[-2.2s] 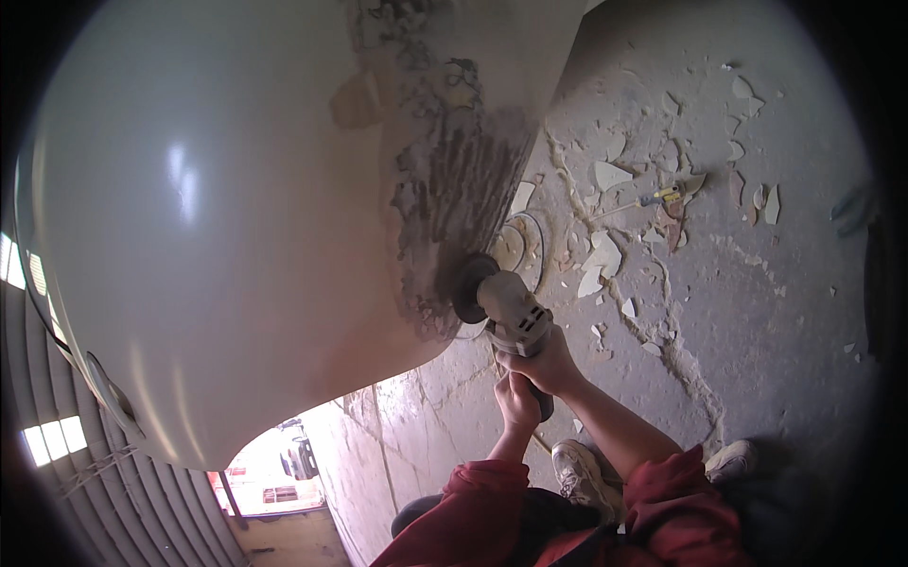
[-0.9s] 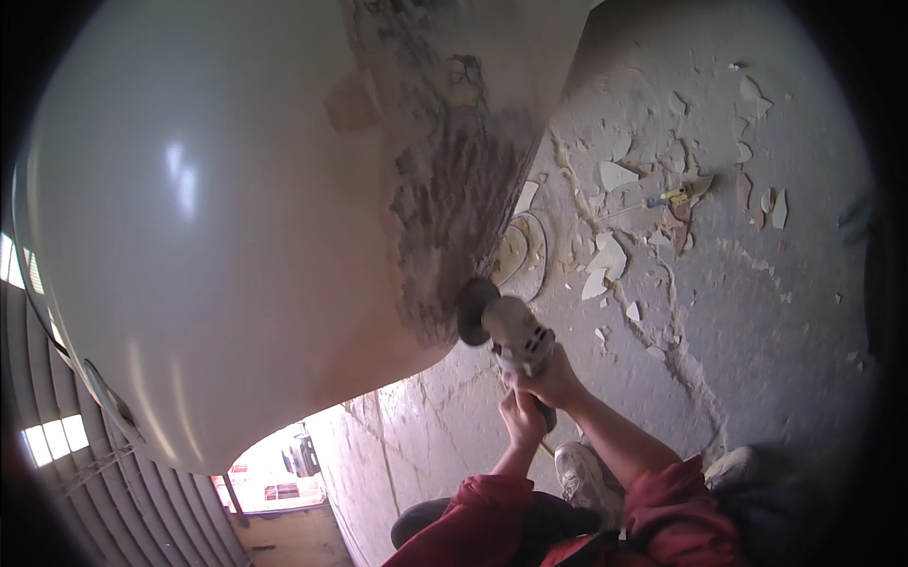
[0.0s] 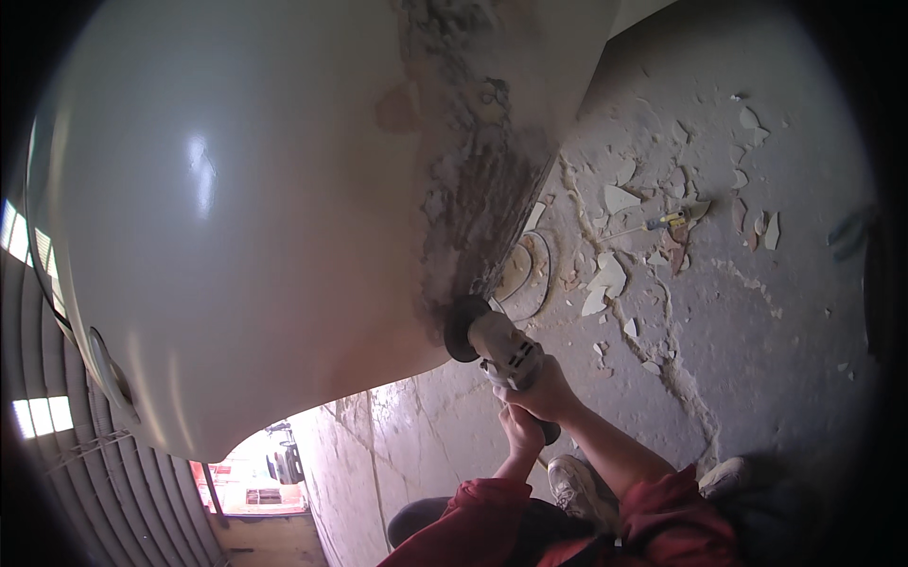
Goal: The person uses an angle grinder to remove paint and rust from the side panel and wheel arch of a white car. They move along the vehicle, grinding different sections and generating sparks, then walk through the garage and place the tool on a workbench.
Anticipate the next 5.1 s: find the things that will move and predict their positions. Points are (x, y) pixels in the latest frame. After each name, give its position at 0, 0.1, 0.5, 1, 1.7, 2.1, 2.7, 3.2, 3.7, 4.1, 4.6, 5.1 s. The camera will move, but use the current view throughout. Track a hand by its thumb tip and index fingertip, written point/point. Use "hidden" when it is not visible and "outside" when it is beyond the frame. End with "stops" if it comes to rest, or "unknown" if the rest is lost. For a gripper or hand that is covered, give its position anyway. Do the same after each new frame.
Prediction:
grey and black angle grinder: (505, 354) (510, 344) (498, 347) (498, 356) (533, 349) (574, 384) (560, 520) outside outside outside outside outside
white rear car door: (284, 213) (284, 213) (284, 213) (284, 213) (284, 213) (284, 213) (284, 213) (284, 213) (284, 213) (277, 147) (284, 137) (246, 73)
black grinder power cord: hidden hidden hidden hidden hidden (464, 430) (464, 430) (444, 490) (457, 534) (485, 536) (444, 518) (433, 543)
left hand: (516, 393)/(528, 381) (513, 391)/(526, 380) (515, 388)/(506, 368) (518, 388)/(504, 371) (542, 401)/(537, 379) (532, 493)/(521, 444) outside/(455, 548) (367, 565)/(383, 531) (222, 446)/(232, 435) (126, 362)/(138, 337) (110, 365)/(116, 336) (92, 495)/(77, 420)
right hand: (496, 383)/(508, 366) (499, 378)/(510, 364) (490, 390)/(498, 364) (489, 390)/(500, 360) (510, 381)/(529, 363) (535, 397)/(544, 398) (537, 503)/(559, 503) outside unknown

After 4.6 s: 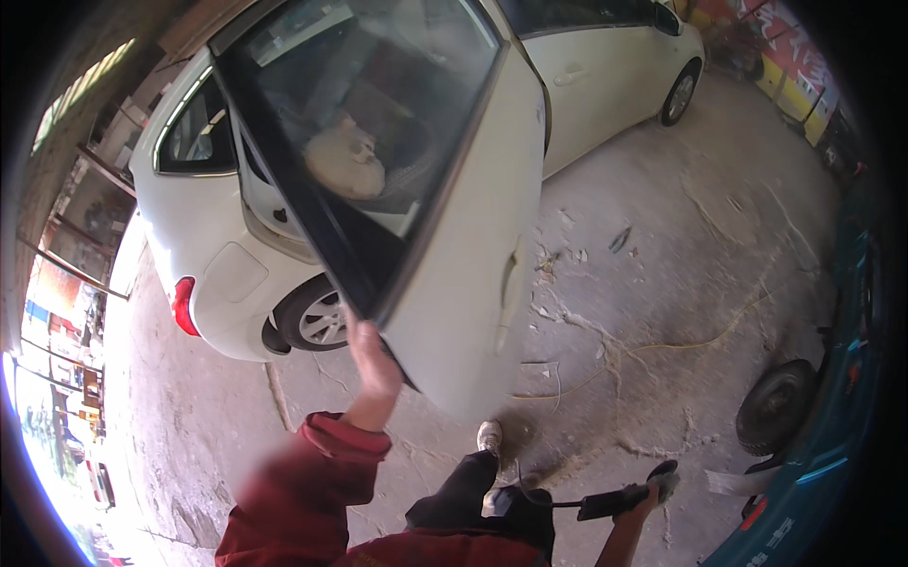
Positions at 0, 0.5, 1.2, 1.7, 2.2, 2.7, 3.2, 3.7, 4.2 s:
grey and black angle grinder: (629, 496) (607, 543) (484, 465) (437, 353) (451, 300) (476, 301) (451, 312) (451, 299) (439, 282)
white rear car door: (433, 206) (542, 193) (536, 219) stops
black grinder power cord: (532, 439) (524, 498) (493, 322) stops
left hand: (353, 320)/(367, 283) (587, 374)/(516, 296) (485, 416)/(515, 362) (409, 393)/(413, 353) (461, 331)/(435, 312) (477, 345)/(480, 312) (459, 354)/(461, 326) (466, 337)/(458, 312) (440, 286)/(446, 302)
right hand: (655, 482)/(644, 484) (626, 535)/(632, 533) (519, 436)/(513, 437) (449, 344)/(446, 353) (447, 301)/(448, 311) (475, 300)/(473, 311) (445, 311)/(446, 319) (443, 298)/(444, 303) (431, 276)/(433, 285)

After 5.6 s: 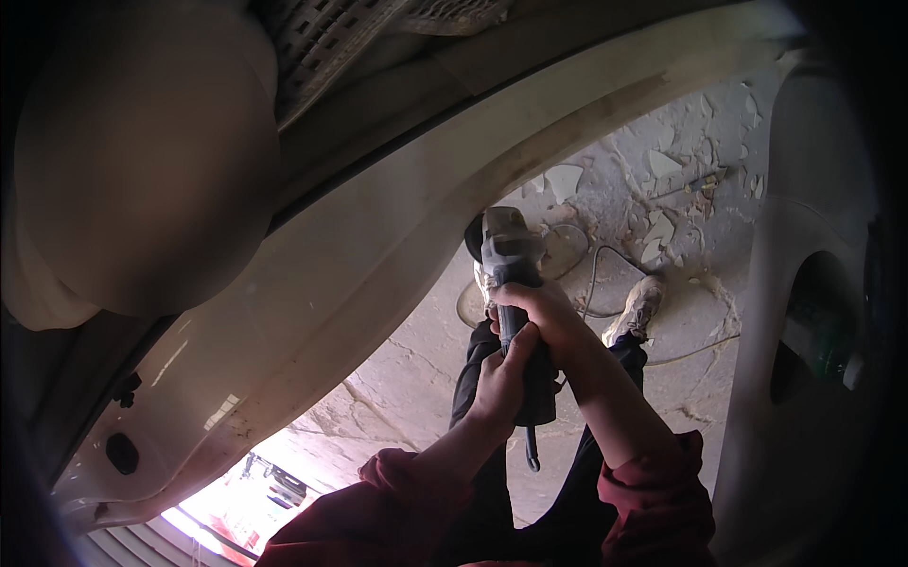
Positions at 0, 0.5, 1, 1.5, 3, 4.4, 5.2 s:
grey and black angle grinder: (516, 292) (515, 285) (521, 300) (514, 299) (512, 304) (522, 275) (551, 257)
left hand: (523, 325)/(545, 345) (514, 318)/(545, 341) (530, 334)/(546, 356) (526, 335)/(541, 355) (523, 338)/(542, 370) (523, 322)/(553, 333) (555, 312)/(584, 318)
right hand: (497, 292)/(495, 297) (490, 286)/(495, 290) (505, 295)/(503, 303) (497, 296)/(491, 304) (494, 299)/(490, 309) (498, 291)/(508, 288) (528, 281)/(540, 268)

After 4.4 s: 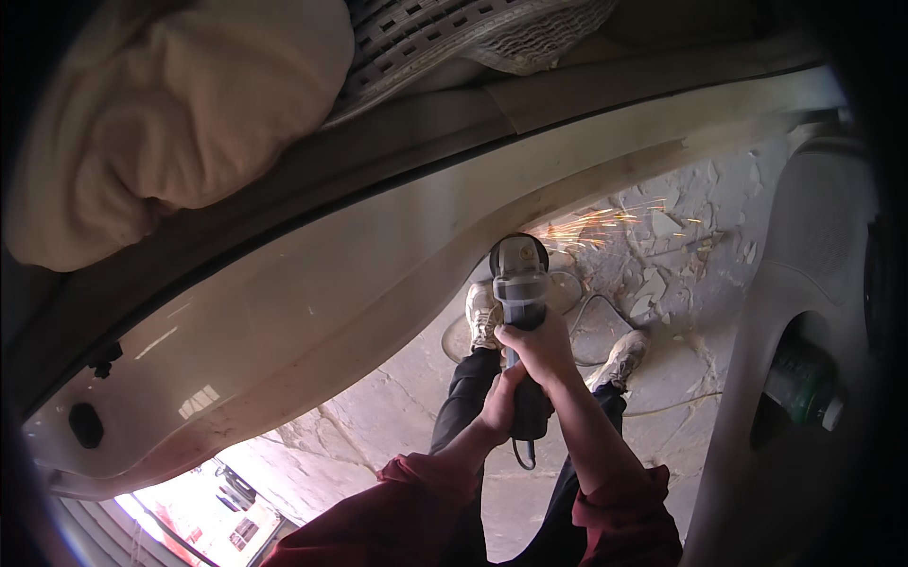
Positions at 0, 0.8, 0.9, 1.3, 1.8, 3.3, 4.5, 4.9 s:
grey and black angle grinder: (524, 315) (552, 301) (555, 300) (539, 309) (537, 310) (531, 315) (500, 307) (494, 301)
left hand: (518, 360)/(545, 374) (549, 354)/(576, 363) (552, 354)/(579, 363) (541, 358)/(567, 363) (539, 356)/(565, 367) (514, 357)/(540, 358) (481, 337)/(462, 354) (474, 329)/(453, 345)
right hand: (499, 327)/(508, 325) (529, 321)/(541, 311) (531, 319)/(543, 310) (517, 326)/(529, 321) (516, 328)/(523, 325) (513, 339)/(523, 324) (492, 311)/(483, 306) (486, 307)/(479, 300)

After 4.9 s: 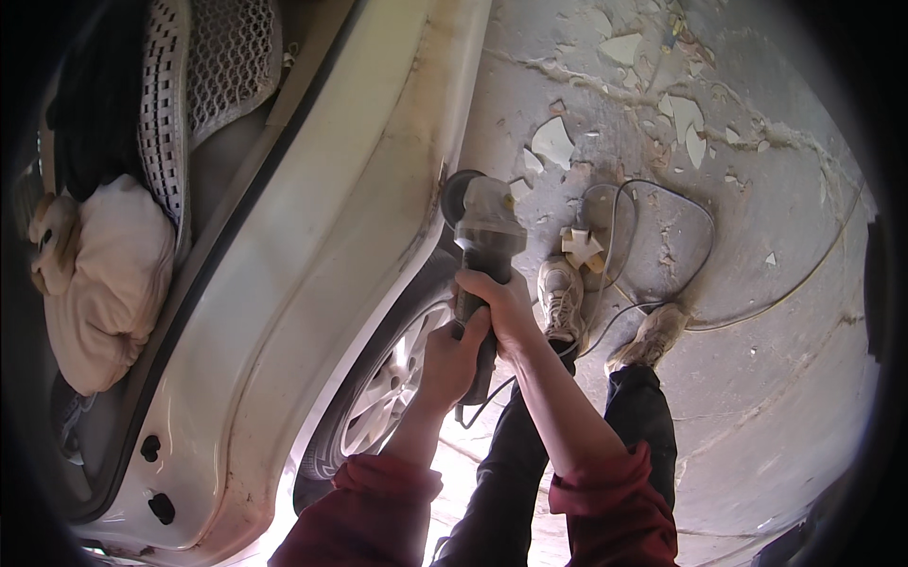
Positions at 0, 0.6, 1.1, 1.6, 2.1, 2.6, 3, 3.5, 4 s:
grey and black angle grinder: (484, 266) (471, 296) (466, 300) (473, 285) (475, 293) (476, 293) (510, 306) (645, 460) (694, 551)
left hand: (482, 310)/(489, 342) (473, 338)/(485, 366) (486, 356)/(473, 363) (495, 363)/(474, 365) (488, 354)/(467, 364) (484, 345)/(469, 356) (514, 369)/(491, 373) (572, 550)/(587, 497) outside
right hand: (463, 277)/(463, 277) (449, 301)/(448, 301) (451, 300)/(444, 304) (463, 298)/(451, 302) (466, 296)/(454, 306) (463, 290)/(454, 297) (498, 305)/(489, 311) (667, 423)/(647, 426) (722, 544)/(710, 536)

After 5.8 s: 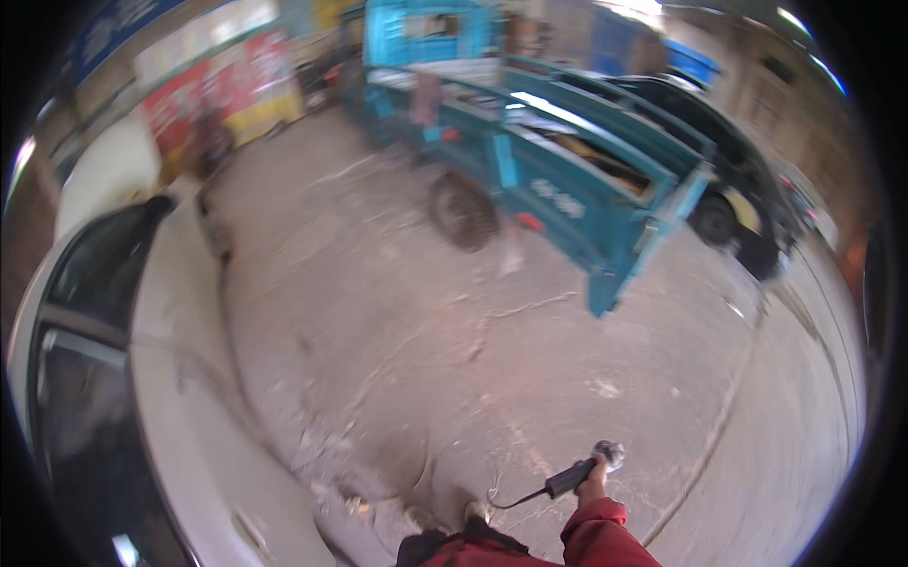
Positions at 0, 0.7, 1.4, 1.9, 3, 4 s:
grey and black angle grinder: (583, 471) (522, 402) (518, 292) (509, 253) (370, 171) hidden
black grinder power cord: hidden (474, 444) (442, 446) (429, 434) (378, 254) (340, 265)
left hand: (136, 566)/(130, 561) (362, 503)/(349, 487) (347, 462)/(344, 460) (330, 483)/(337, 502) (351, 187)/(351, 191) (289, 242)/(292, 249)
right hand: (597, 453)/(590, 459) (533, 379)/(524, 384) (521, 266)/(512, 276) (508, 231)/(501, 240) (371, 163)/(361, 170) (303, 105)/(300, 110)

